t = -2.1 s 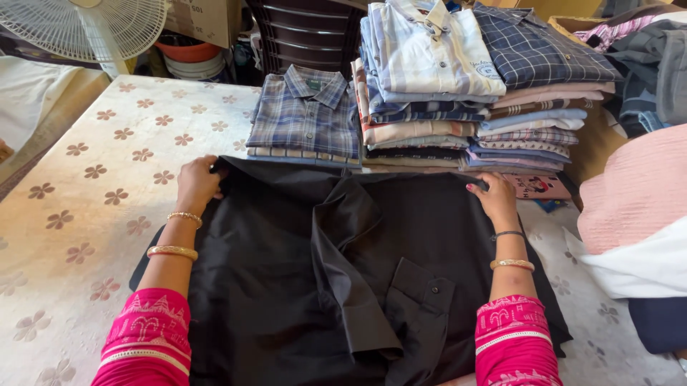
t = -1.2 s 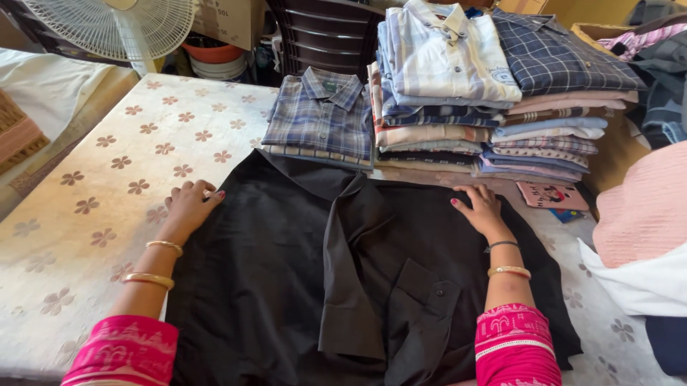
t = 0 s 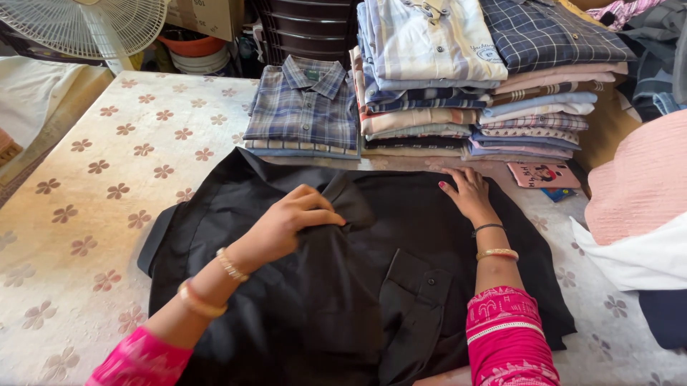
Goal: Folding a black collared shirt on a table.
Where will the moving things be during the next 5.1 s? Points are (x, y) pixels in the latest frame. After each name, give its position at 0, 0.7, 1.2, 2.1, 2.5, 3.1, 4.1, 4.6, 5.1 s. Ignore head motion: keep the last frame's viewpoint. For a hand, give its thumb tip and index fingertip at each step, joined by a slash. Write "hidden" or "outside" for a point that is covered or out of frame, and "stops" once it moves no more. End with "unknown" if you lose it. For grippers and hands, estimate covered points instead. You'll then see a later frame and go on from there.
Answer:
black collared shirt: (360, 273) (354, 280) (337, 288) (328, 297) (333, 287) (357, 247) (359, 256) (352, 251) (351, 251)
left hand: (299, 236)/(339, 227) (243, 203)/(228, 188) (203, 230)/(220, 202) (191, 219)/(202, 201) (191, 190)/(199, 180) (222, 154)/(227, 151) (242, 173)/(244, 153) (243, 160)/(239, 153) (228, 162)/(223, 164)
right hand: (440, 186)/(445, 170) (453, 190)/(460, 176) (499, 191)/(493, 204) (477, 228)/(474, 220) (487, 228)/(490, 212) (476, 182)/(484, 172) (341, 247)/(316, 239) (339, 272)/(325, 270) (348, 284)/(332, 285)

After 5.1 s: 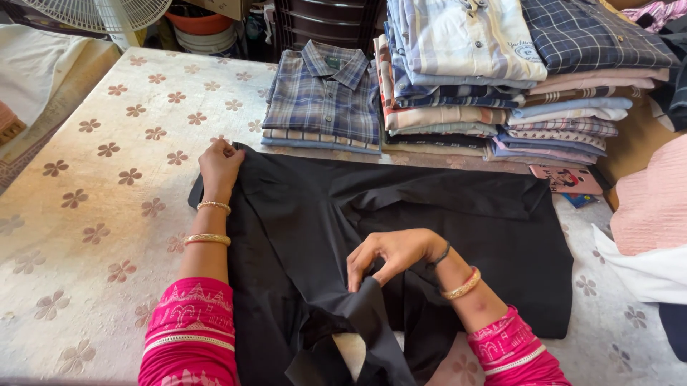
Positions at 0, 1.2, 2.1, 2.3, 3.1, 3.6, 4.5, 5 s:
black collared shirt: (370, 255) (358, 256) (355, 255) (356, 256) (355, 259) (363, 259) (366, 256) (369, 253)
left hand: (240, 153)/(235, 155) (293, 177)/(265, 151) (292, 180)/(277, 152) (285, 177)/(268, 157) (270, 172)/(261, 161) (273, 174)/(261, 160) (256, 154)/(251, 151) (241, 158)/(236, 145)
right hand: (374, 294)/(356, 293) (448, 225)/(441, 205) (506, 211)/(515, 223) (491, 184)/(494, 186) (476, 177)/(479, 171) (377, 248)/(364, 228) (364, 214)/(357, 208) (361, 219)/(352, 199)

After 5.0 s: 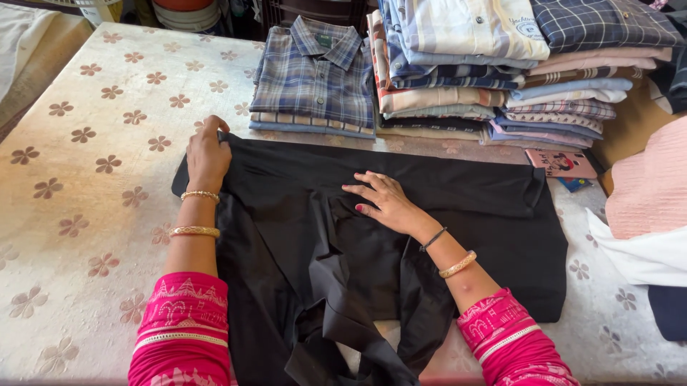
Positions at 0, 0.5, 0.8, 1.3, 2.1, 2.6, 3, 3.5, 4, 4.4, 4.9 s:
black collared shirt: (363, 242) (363, 243) (364, 242) (362, 240) (357, 241) (351, 241) stops
left hand: (228, 145)/(223, 131) (218, 146)/(226, 131) (229, 145)/(228, 130) (222, 142)/(230, 135) (283, 163)/(244, 136) stops
right hand: (355, 208)/(345, 187) (350, 208)/(336, 192) (350, 209)/(334, 194) (349, 211)/(332, 197) (368, 201)/(358, 183) (511, 179)/(527, 169) (512, 187)/(529, 181) (506, 189)/(526, 176) (504, 191)/(526, 175) (500, 188)/(529, 177) (493, 191)/(522, 179)

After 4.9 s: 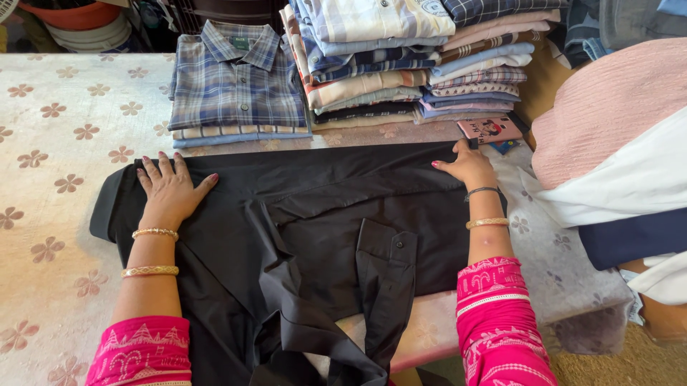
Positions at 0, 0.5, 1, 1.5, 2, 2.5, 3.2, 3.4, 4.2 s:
left hand: (217, 176)/(173, 153) (218, 176)/(176, 153) (219, 175)/(176, 153) (216, 177)/(180, 152) (211, 176)/(178, 150) (216, 173)/(184, 147) (209, 176)/(214, 170) (212, 186)/(214, 185) (199, 193)/(198, 193)
right hand: (435, 165)/(458, 149) (459, 174)/(461, 159) (400, 157)/(412, 136) (427, 154)/(440, 135) (416, 174)/(427, 170) (351, 373)/(342, 315) (414, 207)/(420, 167) (417, 239)/(428, 195) (462, 143)/(460, 140)

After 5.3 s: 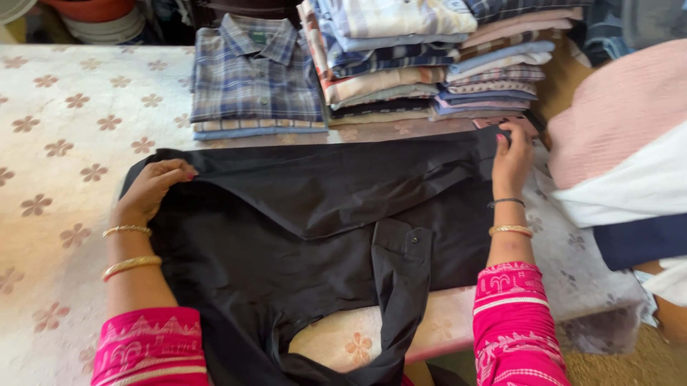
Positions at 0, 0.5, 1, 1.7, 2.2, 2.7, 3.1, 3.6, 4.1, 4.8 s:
black collared shirt: (317, 231) (318, 233) (316, 231) (320, 228) (319, 228) (317, 228) (315, 228) (307, 234) (304, 234) (300, 222)
left hand: (187, 175)/(192, 177) (203, 186)/(199, 188) (200, 189)/(193, 190) (201, 168)/(197, 161) (284, 192)/(275, 158) (245, 192)/(239, 165) (278, 224)/(292, 198) (275, 223)/(291, 198) (274, 222)/(289, 197) (267, 217)/(280, 198)
right hand: (493, 140)/(499, 131) (350, 214)/(341, 193) (324, 240)/(324, 235) (330, 213)/(329, 174) (329, 213)/(328, 175) (327, 216)/(326, 176) (331, 219)/(323, 186) (399, 285)/(417, 282) (364, 310)/(350, 290) (315, 206)/(306, 199)

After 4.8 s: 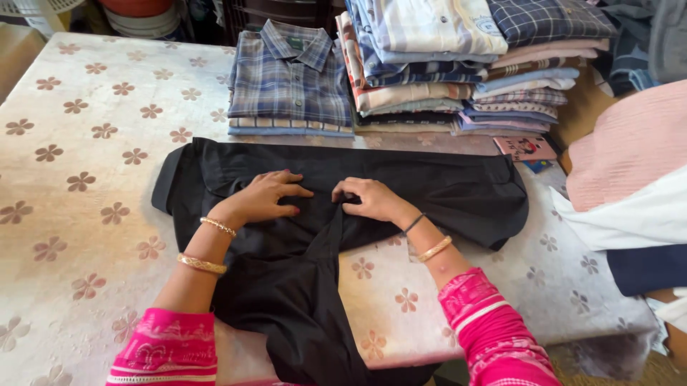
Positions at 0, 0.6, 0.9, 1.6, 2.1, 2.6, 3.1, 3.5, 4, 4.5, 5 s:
black collared shirt: (327, 220) (338, 215) (356, 206) (358, 204) (350, 202) (349, 207) (345, 203) stops
left hand: (296, 213)/(309, 195) (343, 372)/(352, 371) (282, 217)/(292, 207) (210, 208)/(201, 195) (179, 223)/(178, 215) (281, 223)/(280, 219) (264, 200)/(258, 197) (263, 198)/(258, 196) (262, 198)/(259, 195) (262, 199)/(259, 196) (250, 194)/(241, 191)
right hand: (344, 205)/(336, 198) (343, 214)/(329, 198) (344, 201)/(332, 194) (351, 202)/(340, 196) (355, 195)/(345, 188) (356, 198)/(348, 190) (438, 191)/(428, 183) (488, 210)/(498, 196) (504, 192)/(500, 188) (499, 203)/(508, 192) (503, 202)/(517, 188)

